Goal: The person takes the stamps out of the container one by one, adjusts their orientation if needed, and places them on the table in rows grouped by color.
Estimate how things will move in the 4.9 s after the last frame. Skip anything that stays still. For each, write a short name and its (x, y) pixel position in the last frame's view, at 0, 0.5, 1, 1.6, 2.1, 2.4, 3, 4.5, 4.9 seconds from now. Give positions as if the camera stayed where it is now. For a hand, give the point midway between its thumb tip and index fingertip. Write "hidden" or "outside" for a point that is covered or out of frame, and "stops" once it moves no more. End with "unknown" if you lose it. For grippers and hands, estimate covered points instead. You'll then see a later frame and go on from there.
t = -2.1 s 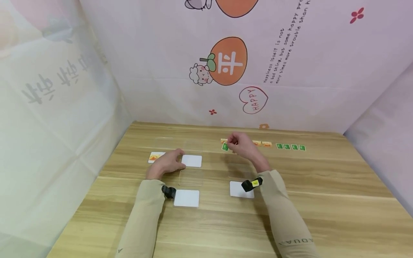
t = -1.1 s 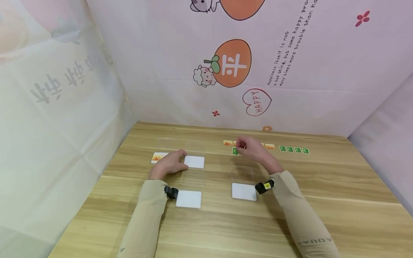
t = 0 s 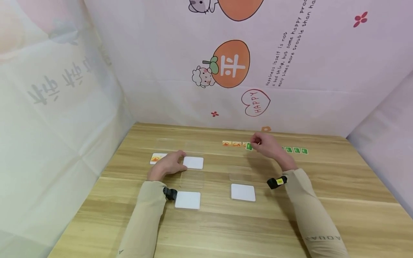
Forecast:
green stamp: (249, 146) (256, 144) (263, 141) (270, 141) (277, 140) (282, 139) (290, 139) (311, 144) (311, 147)
right hand: (255, 144) (262, 142) (270, 139) (276, 138) (283, 136) (288, 136) (297, 136) (318, 141) (318, 144)

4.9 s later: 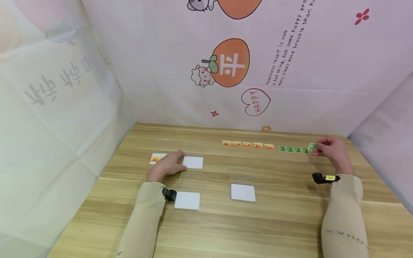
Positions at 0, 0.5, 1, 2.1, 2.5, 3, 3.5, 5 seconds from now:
left hand: (191, 161) (191, 161) (191, 161) (191, 161) (190, 161) (189, 161) (185, 156) (163, 153)
right hand: (319, 143) (322, 146) (320, 150) (320, 151) (320, 148) (318, 148) (316, 140) (276, 141)

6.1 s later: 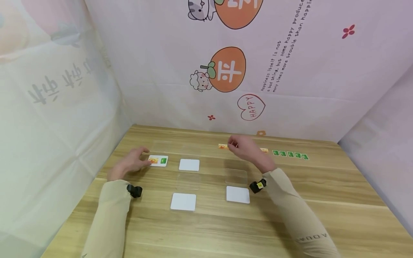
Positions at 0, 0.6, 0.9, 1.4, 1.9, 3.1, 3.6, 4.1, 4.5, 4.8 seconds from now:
right hand: (232, 146) (217, 149) (209, 151) (199, 153) (190, 156) (169, 160) (164, 161) (163, 160) stops

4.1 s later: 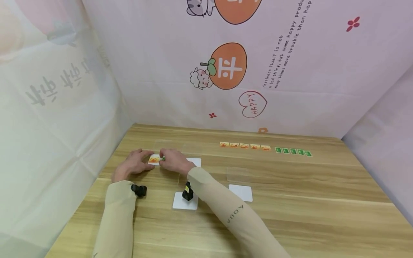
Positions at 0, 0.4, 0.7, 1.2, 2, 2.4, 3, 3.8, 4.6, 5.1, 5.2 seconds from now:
orange stamp: (154, 160) (153, 161) (153, 160) (154, 161) (154, 161) (153, 163) (153, 160) (159, 157) (168, 154) (173, 154) (174, 153)
right hand: (164, 160) (162, 159) (161, 159) (161, 160) (162, 161) (162, 159) (162, 158) (167, 155) (176, 152) (180, 151) (182, 151)

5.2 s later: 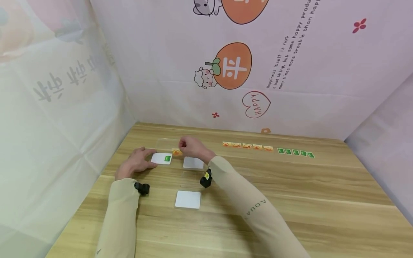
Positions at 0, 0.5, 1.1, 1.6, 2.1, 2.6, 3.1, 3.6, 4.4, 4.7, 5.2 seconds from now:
orange stamp: (177, 152) (183, 150) (189, 150) (194, 148) (198, 146) (202, 145) (208, 143) (212, 142) (215, 144) stops
right hand: (185, 150) (192, 149) (198, 148) (202, 146) (206, 144) (211, 142) (216, 141) (220, 140) (223, 142) stops

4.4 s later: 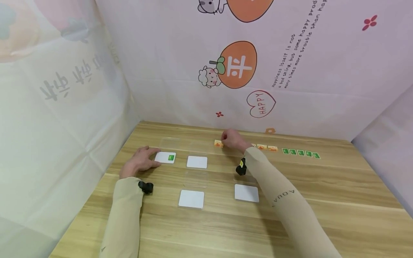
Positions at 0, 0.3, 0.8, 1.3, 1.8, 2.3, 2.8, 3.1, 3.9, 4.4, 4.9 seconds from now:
right hand: (226, 142) (227, 142) (228, 141) (228, 142) (229, 142) (225, 143) (221, 145) (217, 146) (204, 148) (198, 150) (191, 153)

